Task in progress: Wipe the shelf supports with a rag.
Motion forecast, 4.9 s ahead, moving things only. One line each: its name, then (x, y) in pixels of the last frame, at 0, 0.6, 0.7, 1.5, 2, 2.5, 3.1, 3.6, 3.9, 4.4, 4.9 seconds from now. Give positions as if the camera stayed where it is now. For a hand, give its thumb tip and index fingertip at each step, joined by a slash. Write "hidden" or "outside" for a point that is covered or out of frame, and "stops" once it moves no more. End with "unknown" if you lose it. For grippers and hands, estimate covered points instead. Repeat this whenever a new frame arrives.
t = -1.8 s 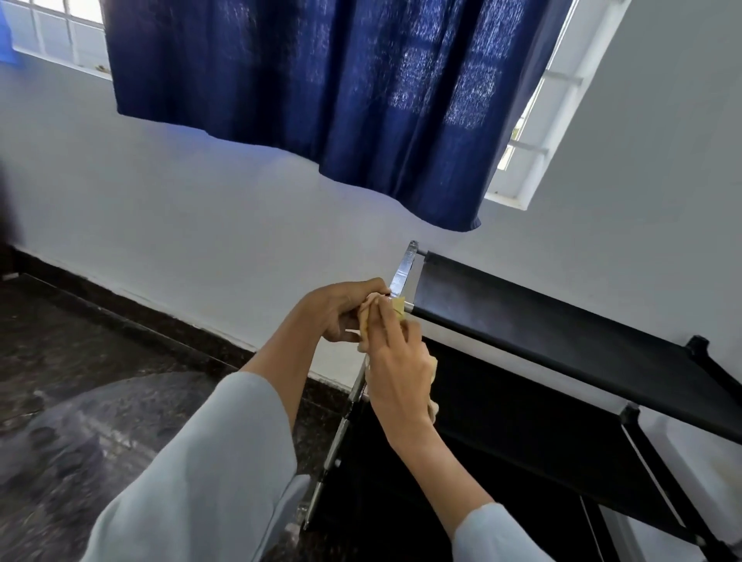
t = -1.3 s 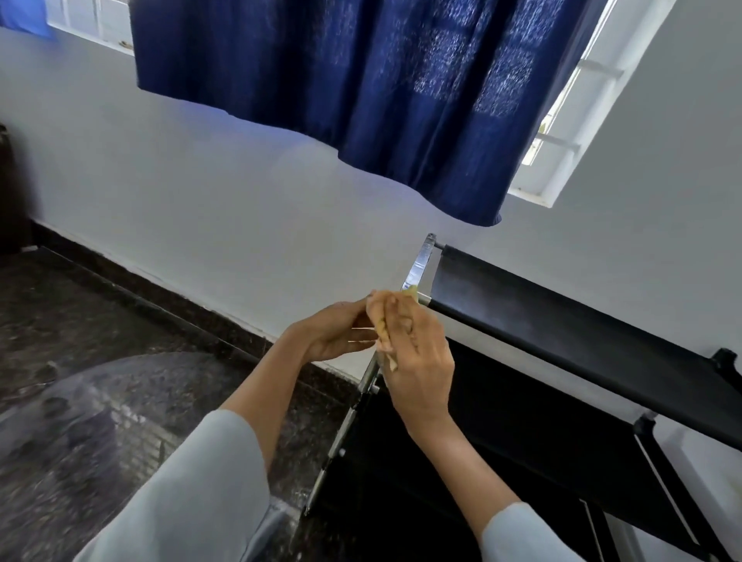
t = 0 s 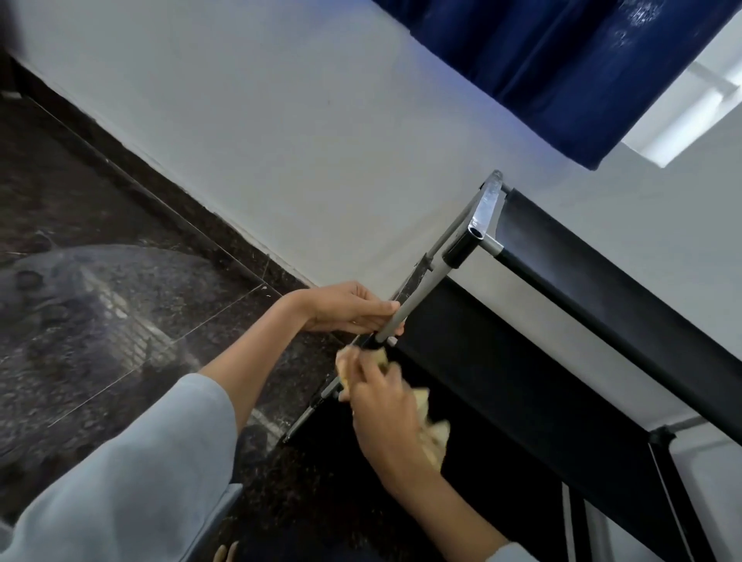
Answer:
yellow and pink patterned rag: (388, 388) (357, 390) (367, 377) (358, 394) (335, 392) (312, 464) (316, 452) (317, 450) (308, 422) (293, 446) (328, 458)
left hand: (395, 307)/(401, 330) (394, 313)/(400, 327) (383, 311)/(385, 311) (333, 300)/(361, 357) (303, 328)/(339, 393) (286, 334)/(339, 376) (269, 355)/(317, 392) (273, 352)/(317, 392) (271, 363)/(311, 407) (264, 381)/(298, 421) (261, 385)/(293, 423)
right hand: (362, 396)/(353, 363) (353, 421)/(350, 386) (360, 398)/(360, 366) (362, 392)/(373, 355) (333, 398)/(337, 373) (308, 447)/(298, 427) (317, 455)/(316, 432) (319, 453)/(317, 430) (307, 422)/(309, 402) (295, 449)/(296, 424) (287, 453)/(285, 433)

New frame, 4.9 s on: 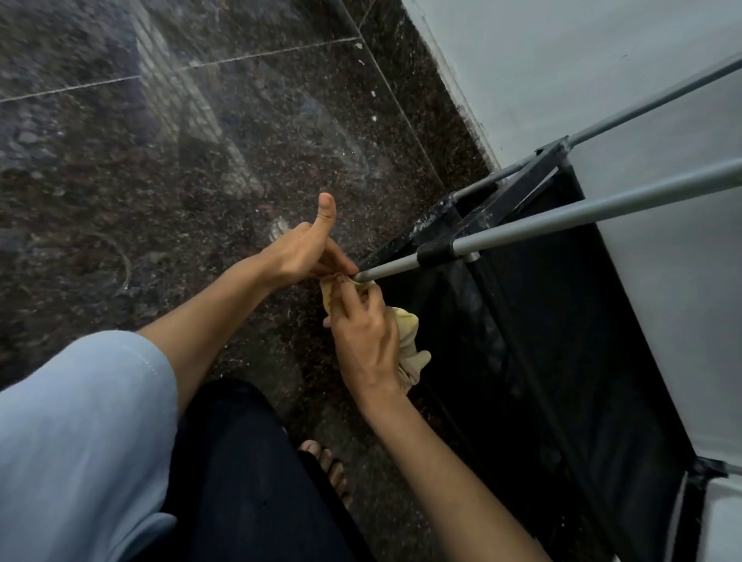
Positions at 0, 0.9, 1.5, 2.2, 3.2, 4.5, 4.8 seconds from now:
yellow and pink patterned rag: (394, 338) (344, 315) (358, 311) (357, 309) (414, 346) outside outside
left hand: (329, 192)/(358, 271) (338, 206)/(352, 274) (341, 206)/(352, 271) (346, 212)/(353, 274) (409, 119)/(471, 208) unknown
right hand: (337, 309)/(341, 280) (332, 324)/(332, 295) (329, 304)/(335, 292) (333, 307)/(331, 293) (388, 339)/(376, 323) outside outside

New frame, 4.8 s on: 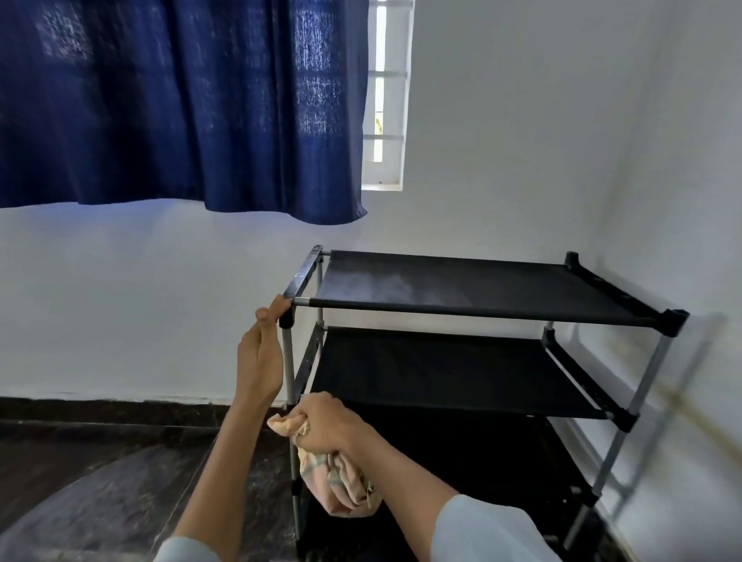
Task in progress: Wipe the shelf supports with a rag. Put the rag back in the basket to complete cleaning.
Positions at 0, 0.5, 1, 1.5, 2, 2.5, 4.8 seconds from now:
yellow and pink patterned rag: (332, 468) (385, 414) (452, 396) (497, 390) (489, 388) (488, 348) outside
left hand: (261, 304)/(291, 296) (369, 351)/(365, 340) (467, 374)/(430, 322) (499, 359)/(501, 368) (491, 368)/(487, 368) (520, 339)/(469, 314) outside
right hand: (299, 434)/(283, 423) (364, 372)/(363, 353) (453, 337)/(465, 345) (520, 374)/(494, 370) (510, 376)/(484, 378) (519, 324)/(472, 328) outside

